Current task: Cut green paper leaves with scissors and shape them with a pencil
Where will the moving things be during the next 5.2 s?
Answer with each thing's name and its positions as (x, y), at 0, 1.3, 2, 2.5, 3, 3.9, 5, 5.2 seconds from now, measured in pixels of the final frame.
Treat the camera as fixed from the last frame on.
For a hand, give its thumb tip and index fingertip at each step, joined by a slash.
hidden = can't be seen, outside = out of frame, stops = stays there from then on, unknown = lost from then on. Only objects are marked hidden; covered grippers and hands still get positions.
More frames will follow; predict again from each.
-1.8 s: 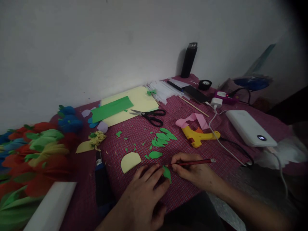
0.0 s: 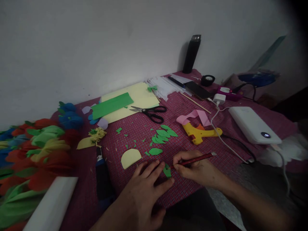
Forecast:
left hand: (157, 210)/(175, 181) (158, 214)/(173, 177) (157, 214)/(172, 176) (157, 215)/(173, 179) (156, 215)/(173, 179) (156, 215)/(174, 181) (154, 215)/(175, 182) (153, 216)/(174, 182)
right hand: (177, 167)/(177, 171) (177, 165)/(177, 168) (176, 165)/(176, 169) (176, 164)/(177, 168) (177, 162)/(178, 165) (179, 164)/(180, 168) (181, 171)/(181, 173) (180, 172)/(180, 175)

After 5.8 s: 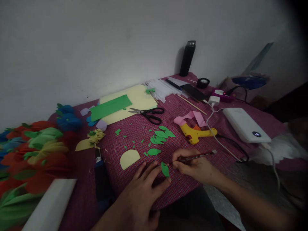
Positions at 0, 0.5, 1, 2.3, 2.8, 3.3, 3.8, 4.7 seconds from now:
red pencil: (193, 157) (189, 161) (193, 159) (192, 163) (192, 163) (192, 162) (204, 145) (221, 194)
left hand: (151, 213)/(172, 182) (153, 214)/(173, 182) (152, 213)/(173, 182) (153, 213)/(173, 182) (151, 212)/(174, 183) (152, 212)/(174, 184) (152, 191)/(160, 175) (159, 171)/(166, 166)
right hand: (175, 164)/(176, 166) (171, 166)/(172, 169) (175, 166)/(176, 169) (175, 171)/(176, 175) (177, 172)/(177, 176) (179, 172)/(179, 174) (188, 143)/(183, 145) (202, 190)/(194, 184)

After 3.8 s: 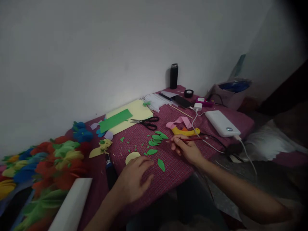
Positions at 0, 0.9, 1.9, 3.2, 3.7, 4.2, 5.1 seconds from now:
red pencil: (185, 140) (200, 174) (172, 178) (164, 155) (168, 146) (170, 152) (187, 172)
green paper leaf: (161, 165) (161, 165) (160, 165) (153, 139) (151, 139) (151, 139) hidden
green paper leaf: hidden hidden hidden (152, 144) (152, 145) (151, 148) (165, 162)
left hand: (150, 177)/(156, 166) (157, 165)/(162, 162) (138, 148)/(142, 142) (146, 154)/(150, 154) (146, 150)/(149, 147) (147, 146)/(149, 148) (164, 162)/(165, 159)
right hand: (174, 139)/(172, 142) (186, 172)/(181, 170) (165, 170)/(162, 167) (158, 146)/(156, 146) (158, 141)/(157, 141) (154, 149)/(155, 147) (168, 165)/(169, 164)

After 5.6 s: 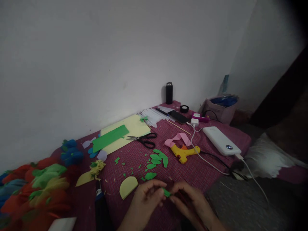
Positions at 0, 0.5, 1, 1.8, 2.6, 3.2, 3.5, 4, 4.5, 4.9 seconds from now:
red pencil: (190, 207) (192, 197) (191, 198) (192, 199) (192, 199) (193, 199) (195, 201) (195, 199) (202, 192) (195, 189)
green paper leaf: (167, 192) (169, 182) (167, 185) (167, 184) (168, 184) (168, 185) (169, 188) (169, 185) (174, 177) (174, 177)
left hand: (164, 190)/(166, 186) (147, 168)/(149, 165) (145, 169)/(148, 169) (146, 162)/(149, 160) (152, 155)/(154, 157) (161, 164)/(168, 160) (165, 157)/(165, 157) (155, 149)/(152, 145) (170, 175)/(171, 167) (167, 180)/(172, 175)
right hand: (172, 197)/(172, 198) (177, 183)/(175, 186) (177, 186)/(174, 190) (176, 185)/(174, 191) (177, 186)/(174, 191) (177, 187)/(175, 191) (178, 189)/(176, 193) (178, 186)/(175, 189) (179, 180)/(178, 180) (175, 182)/(177, 178)

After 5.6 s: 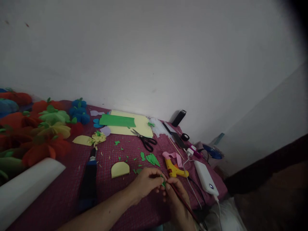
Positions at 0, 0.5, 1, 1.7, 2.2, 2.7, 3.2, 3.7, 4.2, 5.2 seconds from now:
red pencil: (183, 202) (178, 198) (176, 202) (160, 204) (179, 206) (168, 203) (164, 202) (163, 203) (163, 197) (175, 177)
green paper leaf: (164, 184) (160, 180) (159, 179) (150, 186) (151, 190) (153, 190) (152, 185) (151, 185) (151, 180) (151, 180)
left hand: (166, 180)/(167, 183) (163, 173)/(160, 182) (148, 158)/(152, 153) (147, 201)/(150, 193) (147, 202)/(151, 193) (145, 192)/(151, 187) (140, 188)/(149, 181) (148, 198)/(153, 192) (149, 194)/(154, 187) (141, 196)/(153, 189)
right hand: (166, 184)/(166, 184) (161, 184)/(164, 181) (161, 184)/(163, 183) (156, 189)/(153, 190) (168, 188)/(165, 189) (160, 193)/(154, 194) (157, 190)/(152, 190) (155, 193)/(151, 191) (155, 187)/(151, 186) (162, 175)/(159, 174)

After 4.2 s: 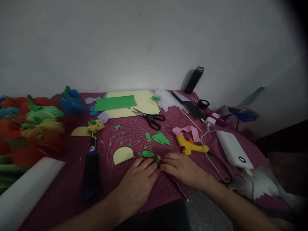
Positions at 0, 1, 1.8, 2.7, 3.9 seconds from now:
red pencil: (174, 180) (187, 158) (182, 158) stops
left hand: (156, 178)/(163, 170) (149, 179)/(163, 170) (147, 179)/(162, 171) (146, 180)/(163, 172) (141, 185)/(162, 171)
right hand: (163, 169)/(159, 168) (170, 157)/(166, 156) (167, 156)/(166, 157) (168, 156)/(167, 160) (170, 158)/(169, 162)

